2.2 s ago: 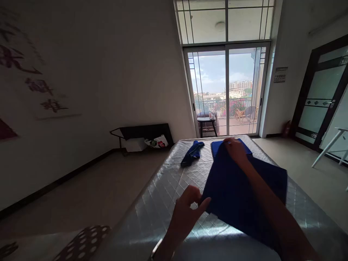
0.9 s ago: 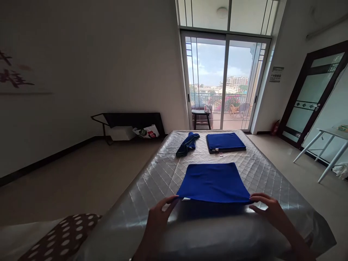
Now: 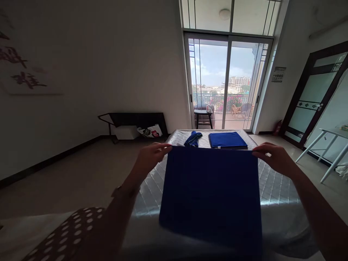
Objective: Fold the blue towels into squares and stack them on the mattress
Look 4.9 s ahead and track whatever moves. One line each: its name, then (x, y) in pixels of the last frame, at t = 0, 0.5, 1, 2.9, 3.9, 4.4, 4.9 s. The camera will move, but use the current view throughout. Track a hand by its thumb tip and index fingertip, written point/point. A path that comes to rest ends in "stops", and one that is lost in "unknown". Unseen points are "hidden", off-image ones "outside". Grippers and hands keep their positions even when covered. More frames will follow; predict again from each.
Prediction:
blue towel folded into a square: (211, 196) (206, 168) (206, 177) stops
left hand: (172, 146)/(171, 145) (173, 173)/(175, 178) (174, 196)/(175, 197) unknown
right hand: (252, 152)/(251, 151) (236, 175)/(235, 176) (239, 195)/(233, 196) (220, 168)/(223, 162) (219, 161)/(221, 156) stops

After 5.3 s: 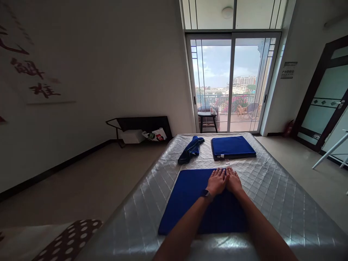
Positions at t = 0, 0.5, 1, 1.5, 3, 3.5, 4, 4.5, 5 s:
left hand: (226, 176)/(224, 170) (191, 175)/(184, 170) (191, 176)/(184, 170) (213, 178)/(208, 171) (191, 188)/(185, 179) (226, 204)/(225, 191) (188, 209)/(182, 195) (190, 209)/(184, 194) (201, 205)/(198, 189)
right hand: (225, 176)/(226, 168) (224, 174)/(226, 167) (224, 178)/(227, 170) (224, 180)/(227, 172) (225, 206)/(229, 193) (226, 207)/(227, 194) (226, 207)/(229, 194) (220, 175)/(223, 168) (221, 175)/(225, 168)

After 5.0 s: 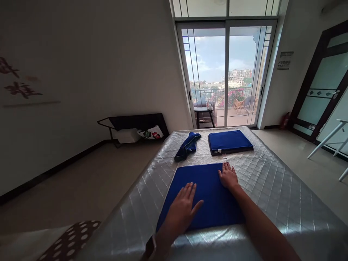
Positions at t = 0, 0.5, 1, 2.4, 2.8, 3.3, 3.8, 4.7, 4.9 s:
left hand: (200, 200)/(196, 185) (210, 174)/(209, 166) (189, 172)/(183, 167) (219, 184)/(219, 176) (191, 189)/(187, 179) (192, 188)/(188, 178) (192, 187)/(188, 177) (170, 223)/(174, 209) (162, 230)/(169, 224)
right hand: (219, 170)/(223, 162) (220, 170)/(223, 163) (221, 170)/(224, 163) (222, 175)/(225, 167) (222, 175)/(225, 167) (227, 200)/(228, 187) (225, 203)/(227, 189) (227, 205)/(227, 190) (235, 208)/(230, 208)

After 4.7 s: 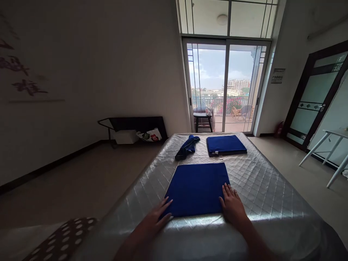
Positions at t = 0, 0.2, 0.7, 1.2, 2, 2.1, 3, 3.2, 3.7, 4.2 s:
blue towel folded into a square: (200, 188) (200, 188) (199, 187) (200, 184) (212, 201) (218, 188) (224, 140) (224, 143) stops
left hand: (169, 213)/(173, 202) (164, 217)/(169, 213) (162, 219)/(168, 214) (167, 213)/(170, 209) unknown
right hand: (221, 197)/(221, 186) (227, 198)/(223, 199) (232, 208)/(229, 210) (231, 192)/(227, 192) (285, 180)/(276, 166) (280, 173)/(274, 162) (242, 141)/(241, 141) (243, 148)/(241, 148) (244, 150)/(242, 150) (245, 148)/(244, 148)

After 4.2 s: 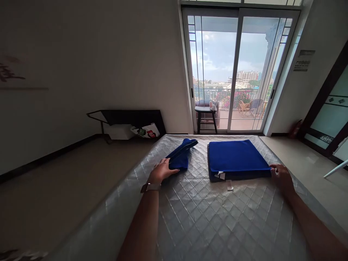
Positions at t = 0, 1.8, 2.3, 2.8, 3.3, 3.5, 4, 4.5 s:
crumpled blue towel with gray edging: (175, 156) (156, 141) (159, 155) stops
blue towel with white tag: (182, 160) (182, 160) (182, 160) (172, 173) outside outside hidden hidden
left hand: (178, 169)/(170, 158) (156, 146)/(151, 138) (192, 164)/(190, 160) (162, 173)/(165, 170) outside unknown
right hand: (271, 167)/(268, 167) (270, 167)/(267, 167) (270, 167)/(267, 168) (272, 169)/(268, 167) outside unknown

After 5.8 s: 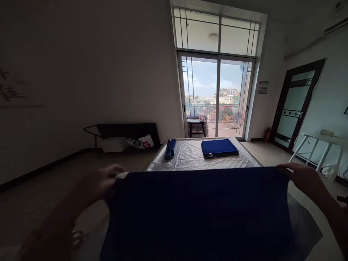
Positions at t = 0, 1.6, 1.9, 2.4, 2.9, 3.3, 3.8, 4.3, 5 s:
blue towel with white tag: (200, 214) (202, 191) stops
right hand: (278, 165)/(278, 166) (256, 187)/(255, 190) (230, 167)/(229, 165) (233, 166)/(233, 162) (229, 163)/(231, 160) (187, 173)/(188, 168) (236, 164)/(239, 161) (234, 163)/(237, 160) (216, 169)/(218, 164)

